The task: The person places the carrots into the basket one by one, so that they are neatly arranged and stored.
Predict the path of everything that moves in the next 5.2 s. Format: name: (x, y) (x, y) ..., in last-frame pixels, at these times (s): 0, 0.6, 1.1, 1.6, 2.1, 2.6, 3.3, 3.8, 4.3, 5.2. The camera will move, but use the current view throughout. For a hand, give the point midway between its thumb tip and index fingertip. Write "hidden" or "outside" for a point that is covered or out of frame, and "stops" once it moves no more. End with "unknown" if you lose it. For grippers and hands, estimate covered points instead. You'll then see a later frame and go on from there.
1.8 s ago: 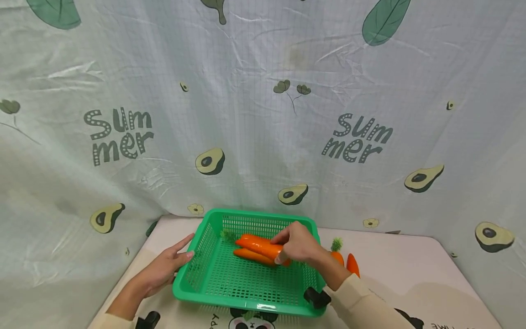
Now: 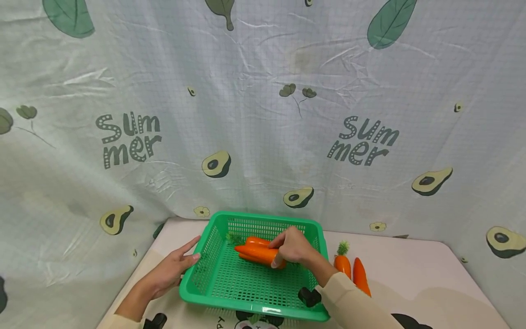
orange toy carrot: (262, 254) (261, 255) (261, 257) (261, 258) (259, 258) (259, 259) (259, 261) (259, 262) (259, 263) (258, 268)

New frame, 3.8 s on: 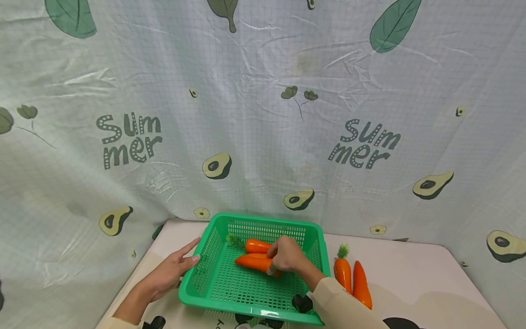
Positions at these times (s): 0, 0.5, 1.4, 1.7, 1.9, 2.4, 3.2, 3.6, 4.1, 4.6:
orange toy carrot: (259, 264) (258, 265) (258, 271) stops
right hand: (264, 265) (263, 268) (267, 270) (266, 271) (265, 271) (270, 259) (301, 255) (315, 258) (334, 271) (348, 285)

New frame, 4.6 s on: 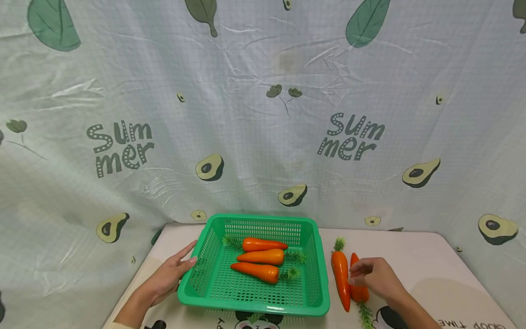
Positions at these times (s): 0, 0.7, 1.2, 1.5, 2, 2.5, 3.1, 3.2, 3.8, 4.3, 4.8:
orange toy carrot: (358, 281) (356, 277) (355, 277) (356, 272) (354, 267) (348, 263) (342, 259) (341, 258) (332, 256) (321, 255) (309, 257)
right hand: (345, 275) (352, 283) (356, 287) (358, 283) (356, 277) (351, 274) (345, 270) (344, 269) (337, 268) (327, 267) (317, 269)

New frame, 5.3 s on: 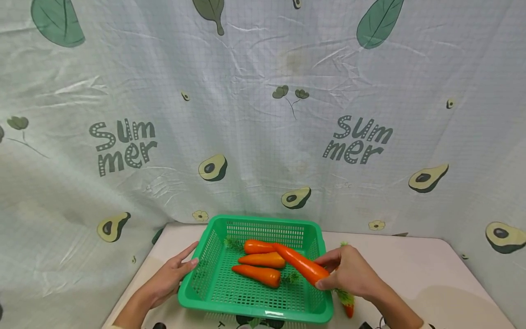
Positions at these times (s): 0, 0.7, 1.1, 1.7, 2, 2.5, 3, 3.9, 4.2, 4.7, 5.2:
orange toy carrot: (302, 265) (290, 268) (281, 268) (272, 272) (265, 274) (262, 274) (257, 274) (255, 277) (256, 278) (255, 282) (255, 291)
right hand: (310, 277) (298, 277) (290, 276) (284, 278) (279, 278) (273, 276) (268, 275) (267, 278) (268, 279) (268, 283) (268, 285)

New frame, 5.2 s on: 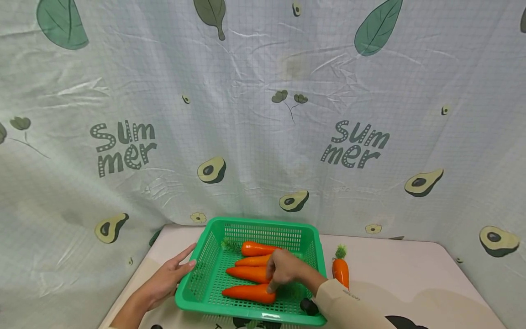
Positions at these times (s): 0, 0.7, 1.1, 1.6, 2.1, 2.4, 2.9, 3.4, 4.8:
orange toy carrot: (341, 274) (341, 274) (341, 274) (341, 274) (341, 274) (341, 274) (341, 274) (349, 291) (352, 287)
right hand: (265, 288) (266, 287) (269, 267) (292, 251) (314, 254) (323, 256) (335, 266) (341, 280) (342, 284)

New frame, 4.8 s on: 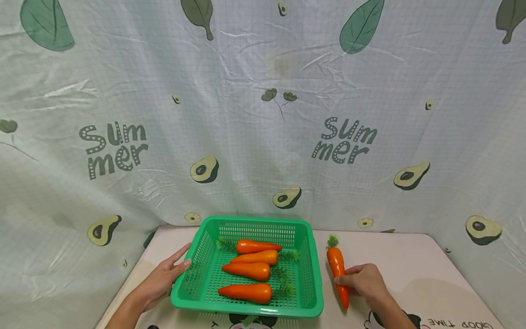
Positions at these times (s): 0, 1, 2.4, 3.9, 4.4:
orange toy carrot: (339, 275) (339, 260) (310, 254) (276, 262) (270, 265)
right hand: (335, 278) (337, 264) (311, 258) (283, 270) (277, 274)

